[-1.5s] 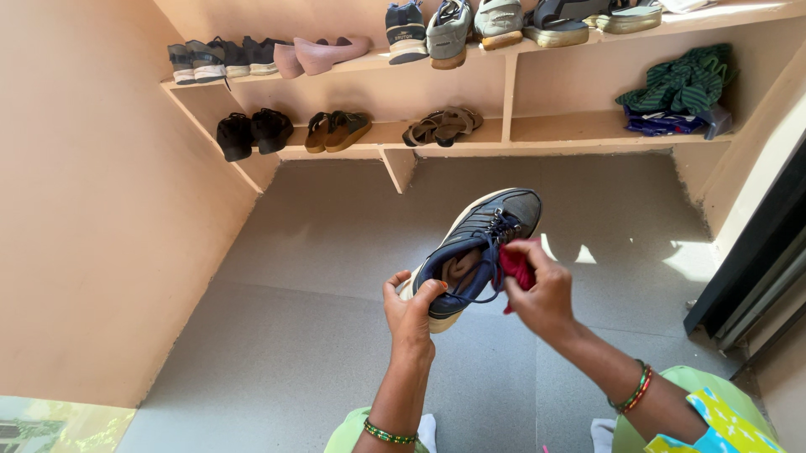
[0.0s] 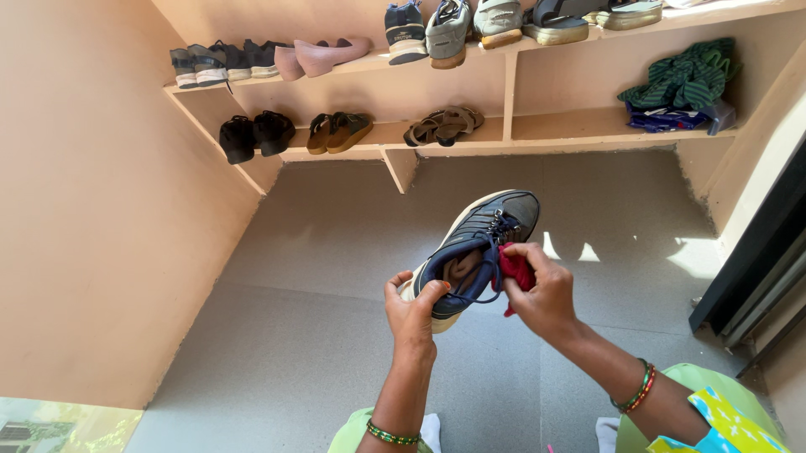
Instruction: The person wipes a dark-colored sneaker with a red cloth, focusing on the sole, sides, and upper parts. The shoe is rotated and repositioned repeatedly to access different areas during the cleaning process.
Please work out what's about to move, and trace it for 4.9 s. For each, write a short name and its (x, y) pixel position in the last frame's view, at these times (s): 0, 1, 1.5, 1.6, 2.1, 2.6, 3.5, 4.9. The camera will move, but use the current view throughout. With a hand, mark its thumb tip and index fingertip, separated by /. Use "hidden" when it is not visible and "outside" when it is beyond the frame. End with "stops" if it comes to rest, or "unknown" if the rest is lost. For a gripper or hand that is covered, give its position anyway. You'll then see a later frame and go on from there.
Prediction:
red cloth: (515, 269) (526, 263) (526, 263) (526, 263) (524, 271) (520, 274) (504, 284) (507, 280)
left hand: (443, 285)/(409, 271) (449, 287)/(416, 270) (450, 286)/(420, 271) (451, 286)/(419, 271) (450, 287)/(418, 273) (450, 289)/(418, 272) (440, 284)/(422, 269) (442, 282)/(437, 277)

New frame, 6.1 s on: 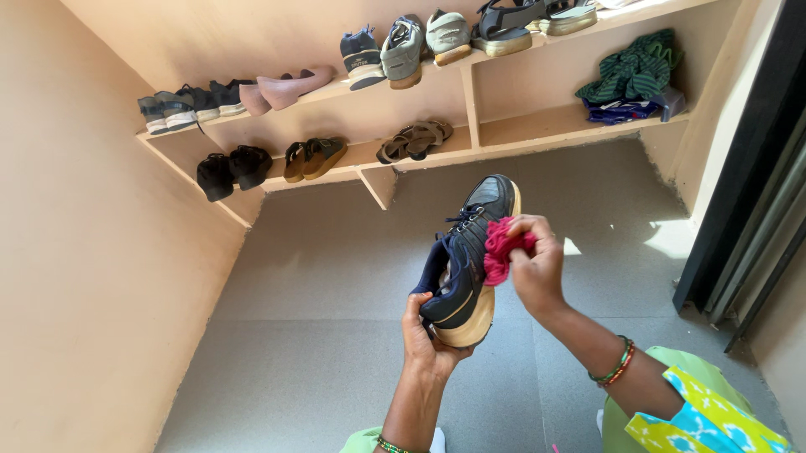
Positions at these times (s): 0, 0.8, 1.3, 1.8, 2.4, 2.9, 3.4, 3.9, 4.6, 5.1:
dark navy sneaker with cream sole: (469, 260) (454, 260) (465, 257) (439, 260) (439, 257) (456, 263) (448, 259) (434, 250) (440, 257) (478, 257)
red cloth: (505, 247) (482, 251) (481, 242) (466, 281) (466, 293) (474, 262) (466, 270) (441, 300) (472, 269) (544, 210)
left hand: (427, 295)/(448, 296) (415, 298)/(435, 296) (423, 297)/(444, 293) (405, 298)/(424, 294) (401, 297)/(421, 292) (416, 297)/(430, 296) (412, 296)/(433, 292) (403, 298)/(427, 291) (407, 303)/(427, 296) (424, 308)/(450, 300)
right hand: (512, 250)/(509, 236) (484, 254)/(469, 241) (471, 271)/(470, 236) (475, 286)/(458, 275) (472, 299)/(455, 284) (476, 284)/(461, 258) (474, 285)/(456, 255) (446, 311)/(438, 295) (474, 271)/(465, 265) (530, 212)/(529, 199)

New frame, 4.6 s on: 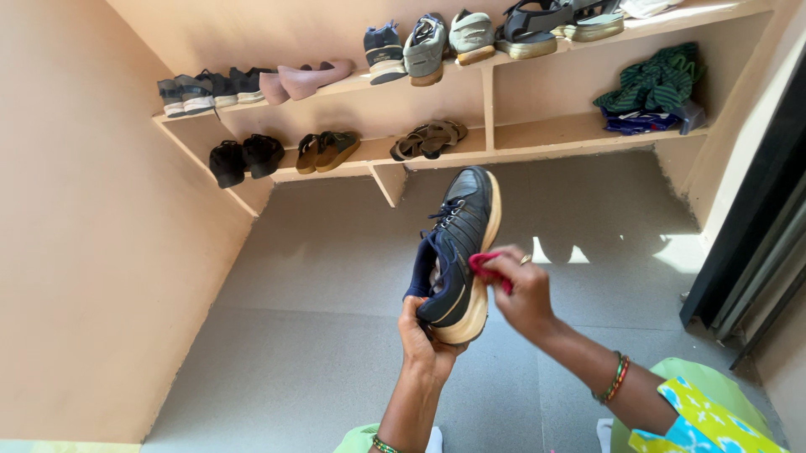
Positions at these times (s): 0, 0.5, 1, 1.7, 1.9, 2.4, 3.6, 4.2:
dark navy sneaker with cream sole: (456, 254) (495, 256) (450, 251) (483, 280) (475, 298) (470, 293) (466, 302) (468, 309)
red cloth: (487, 268) (564, 214) (467, 298) (582, 205) (508, 252) (515, 251) (465, 262) (469, 278)
left hand: (421, 298)/(440, 293) (438, 304)/(463, 297) (419, 296)/(441, 289) (447, 325)/(416, 281) (472, 322)/(429, 268) (471, 319)/(418, 265) (476, 320)/(427, 266) (479, 322)/(432, 268)
right hand: (489, 270)/(481, 263) (549, 215)/(550, 202) (472, 305)/(464, 298) (577, 206)/(581, 190) (501, 262)/(502, 226) (514, 256)/(507, 248) (482, 282)/(462, 269) (482, 283)/(460, 268)

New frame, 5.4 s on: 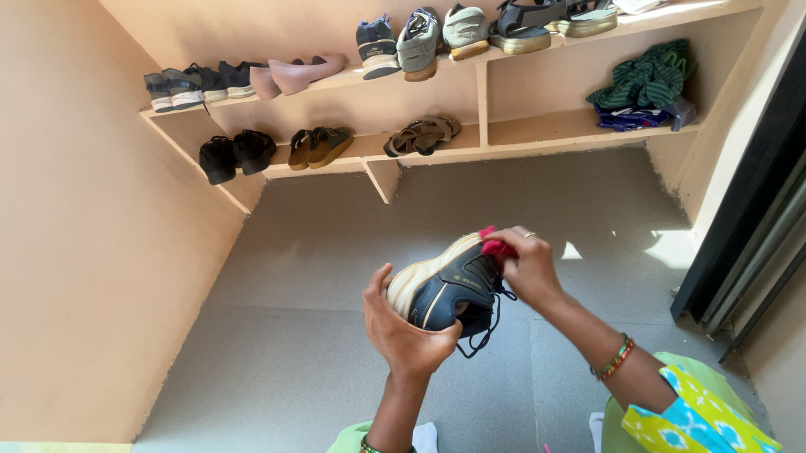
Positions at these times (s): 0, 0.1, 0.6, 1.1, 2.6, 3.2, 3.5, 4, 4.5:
dark navy sneaker with cream sole: (451, 284) (447, 288) (449, 283) (459, 299) (466, 315) (467, 309) (470, 308) (464, 307) (461, 310)
red cloth: (496, 247) (470, 264) (497, 251) (488, 264) (460, 288) (473, 276) (494, 263) (473, 268) (469, 273)
left hand: (452, 310)/(386, 265) (453, 308)/(387, 264) (450, 308)/(383, 263) (470, 313)/(415, 267) (479, 322)/(440, 262) (482, 323)/(430, 263) (479, 321)/(424, 262) (473, 321)/(420, 262) (470, 318)/(416, 261)
right hand: (505, 252)/(487, 239) (484, 276)/(463, 262) (507, 259)/(486, 249) (502, 266)/(477, 256) (478, 300)/(455, 297) (489, 288)/(466, 279) (507, 272)/(483, 262) (493, 276)/(471, 269) (489, 281)/(467, 278)

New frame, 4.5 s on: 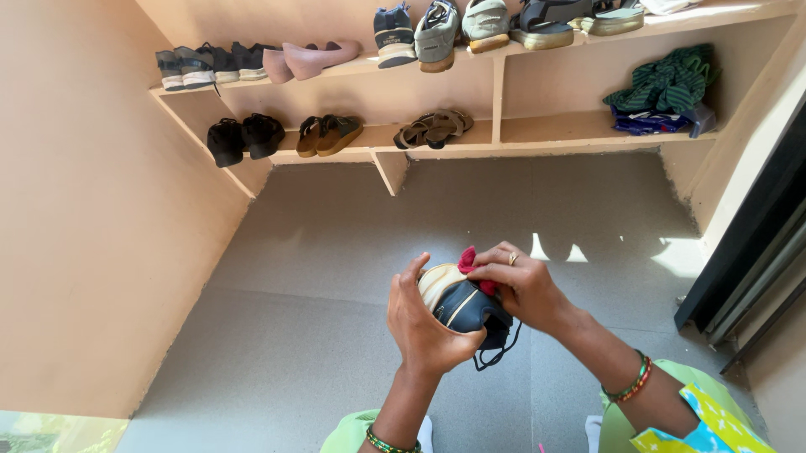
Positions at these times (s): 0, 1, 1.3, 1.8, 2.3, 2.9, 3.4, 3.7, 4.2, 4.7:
dark navy sneaker with cream sole: (469, 307) (471, 268) (471, 268) (463, 245) (473, 254) (473, 248) (466, 245) (488, 257) (477, 252) (459, 247)
red cloth: (476, 269) (546, 214) (520, 224) (510, 243) (526, 233) (505, 249) (477, 281) (544, 227) (514, 245) (480, 283)
left hand: (477, 316)/(425, 255) (427, 289)/(383, 265) (424, 285)/(406, 266) (415, 285)/(420, 276) (429, 288)/(432, 276) (431, 285)/(448, 280) (427, 285)/(444, 283) (440, 292)/(446, 286) (434, 290)/(440, 282) (415, 285)/(422, 281)
right hand: (496, 278)/(474, 274) (564, 224)/(541, 205) (528, 247)/(513, 233) (508, 253)/(505, 228) (530, 237)/(524, 216) (504, 244)/(500, 236) (478, 279)/(475, 275) (553, 229)/(541, 213) (524, 243)/(511, 233) (478, 294)/(475, 274)

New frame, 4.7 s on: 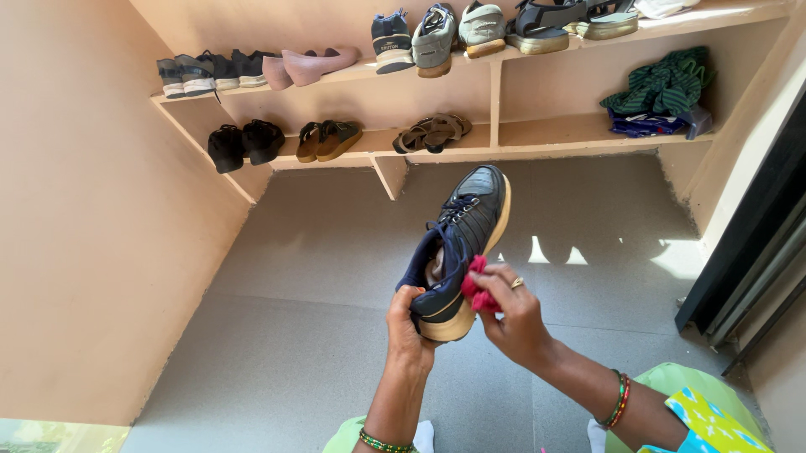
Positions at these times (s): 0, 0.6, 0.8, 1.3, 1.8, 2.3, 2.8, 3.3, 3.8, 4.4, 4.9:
dark navy sneaker with cream sole: (457, 250) (464, 251) (459, 249) (465, 257) (469, 255) (464, 252) (472, 258) (474, 254) (472, 245) (461, 251) (467, 253)
red cloth: (479, 286) (498, 273) (485, 289) (496, 277) (508, 264) (485, 280) (495, 274) (524, 244) (519, 246) (514, 255) (496, 254)
left hand: (414, 288)/(422, 284) (422, 288)/(428, 284) (416, 290)/(422, 280) (426, 291)/(428, 287) (435, 293)/(434, 281) (423, 291)/(429, 289) (430, 291)/(444, 291) (429, 292)/(440, 289) (426, 291)/(435, 286) (419, 290)/(427, 287) (427, 290)/(434, 288)
right hand: (477, 296)/(474, 276) (494, 267)/(491, 266) (486, 288)/(479, 281) (491, 275)/(492, 269) (509, 258)/(505, 254) (492, 277)/(484, 274) (499, 272)/(493, 268) (521, 243)/(521, 233) (523, 245)/(518, 233) (517, 247)/(507, 242) (498, 262)/(494, 235)

